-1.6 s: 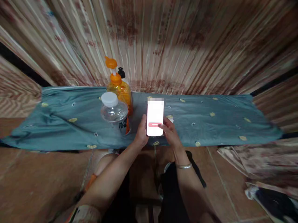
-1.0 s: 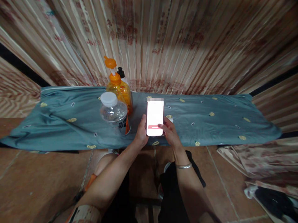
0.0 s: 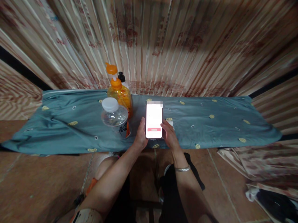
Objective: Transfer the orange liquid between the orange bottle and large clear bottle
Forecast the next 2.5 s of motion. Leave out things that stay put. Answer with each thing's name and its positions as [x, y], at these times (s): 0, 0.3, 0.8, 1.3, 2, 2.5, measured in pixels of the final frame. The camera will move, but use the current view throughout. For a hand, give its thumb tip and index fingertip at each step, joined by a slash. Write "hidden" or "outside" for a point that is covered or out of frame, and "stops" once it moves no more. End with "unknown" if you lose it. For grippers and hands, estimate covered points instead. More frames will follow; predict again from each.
black smartphone: [154, 121] [153, 119] [153, 117] [153, 116] [151, 115] [150, 113]

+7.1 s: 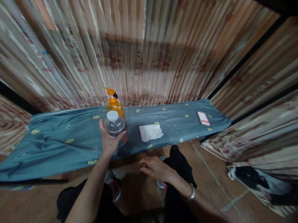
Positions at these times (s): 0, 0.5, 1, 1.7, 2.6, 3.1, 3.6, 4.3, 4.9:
large clear plastic bottle: [116, 129] [118, 129] [122, 129] [122, 130] [121, 129] [121, 130] [121, 130] stops
white bottle cap: [112, 115] [116, 116] [116, 117] [115, 118] [141, 118] [168, 139] [178, 127] stops
left hand: [125, 131]/[101, 118] [125, 132]/[111, 123] [130, 134]/[115, 123] [129, 134]/[115, 123] [129, 134]/[114, 123] [128, 134]/[114, 123] [129, 135]/[113, 123] [130, 139]/[115, 126] [129, 139]/[117, 127]
right hand: [140, 169]/[137, 166] [120, 118]/[120, 110] [112, 121]/[123, 117] [117, 124]/[118, 118] [139, 123]/[143, 120] [168, 139]/[169, 139] [175, 126]/[178, 126] [128, 117]/[132, 106] [116, 118]/[121, 112]

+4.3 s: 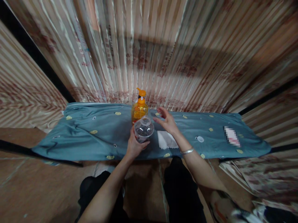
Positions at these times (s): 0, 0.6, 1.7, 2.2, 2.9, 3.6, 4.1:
orange soap bottle: [140, 111] [140, 113] [181, 134] [173, 144] [180, 155] [179, 146] [177, 145]
orange pump dispenser with tube: [142, 97] [143, 99] [198, 104] [183, 118] [197, 121] stops
left hand: [148, 142]/[136, 125] [148, 142]/[138, 126] [144, 149]/[143, 142] [175, 164]/[167, 146] [180, 173]/[176, 153] [179, 166]/[172, 147] [176, 165]/[170, 147]
right hand: [151, 119]/[156, 108] [139, 117]/[143, 111] [184, 131]/[181, 125] [181, 137]/[175, 126] [190, 130]/[179, 129] [190, 127]/[186, 123] [187, 128]/[185, 123]

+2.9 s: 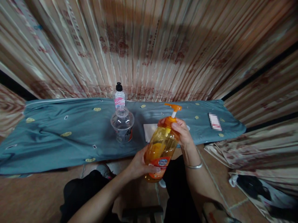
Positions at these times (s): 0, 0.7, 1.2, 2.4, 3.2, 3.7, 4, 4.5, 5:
orange soap bottle: [161, 152] [161, 142] [159, 141] stops
orange pump dispenser with tube: [174, 115] [175, 112] [173, 113] [168, 113] [170, 112] [170, 108] [169, 108] [173, 106] [188, 104]
left hand: [162, 170]/[160, 148] [163, 161]/[156, 142] [160, 160]/[155, 142] [158, 159]/[152, 142] [159, 159]/[153, 142] [159, 158]/[153, 141] [159, 157]/[153, 141] [158, 158]/[153, 140] [157, 160]/[154, 142]
right hand: [170, 124]/[162, 122] [171, 120]/[168, 115] [168, 122]/[167, 115] [170, 120]/[165, 115] [165, 121]/[163, 116] [167, 118]/[163, 115] [166, 119]/[163, 115] [176, 112]/[174, 110] [192, 107]/[186, 107]

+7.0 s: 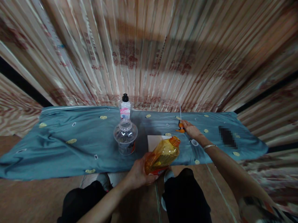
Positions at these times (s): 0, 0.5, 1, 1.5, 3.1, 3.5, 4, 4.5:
large clear plastic bottle: [126, 138] [126, 138] [126, 138] [126, 138] [136, 143] [140, 141] [140, 137] [133, 133]
orange soap bottle: [162, 157] [163, 158] [172, 155] [166, 136] [172, 144] stops
left hand: [159, 178]/[157, 156] [163, 180]/[159, 155] [164, 190]/[156, 151] [139, 167]/[134, 170] [141, 164]/[132, 146] [136, 169]/[126, 139] [121, 142]/[134, 143] [114, 141]/[124, 140]
right hand: [185, 128]/[181, 122] [178, 151]/[170, 143] [166, 165]/[166, 152] [160, 139]/[169, 135] [130, 171]/[150, 134] [124, 162]/[142, 131] [120, 156]/[144, 122] [162, 142]/[183, 122]

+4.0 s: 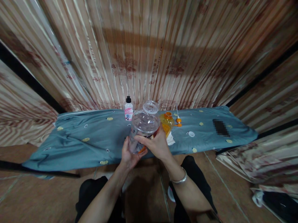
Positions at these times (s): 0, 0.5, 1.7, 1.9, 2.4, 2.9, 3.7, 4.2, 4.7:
large clear plastic bottle: [143, 129] [137, 129] [136, 132] [136, 132] [134, 133] [134, 133] [133, 132] [131, 131] [131, 131]
left hand: [129, 134]/[138, 136] [122, 134]/[130, 134] unknown
right hand: [131, 138]/[145, 115] [162, 132]/[178, 116] [159, 133]/[166, 124] [159, 132]/[167, 124] [158, 133]/[166, 125] [158, 137]/[165, 121] [157, 136]/[163, 122] [159, 134]/[165, 122] [158, 134]/[165, 121]

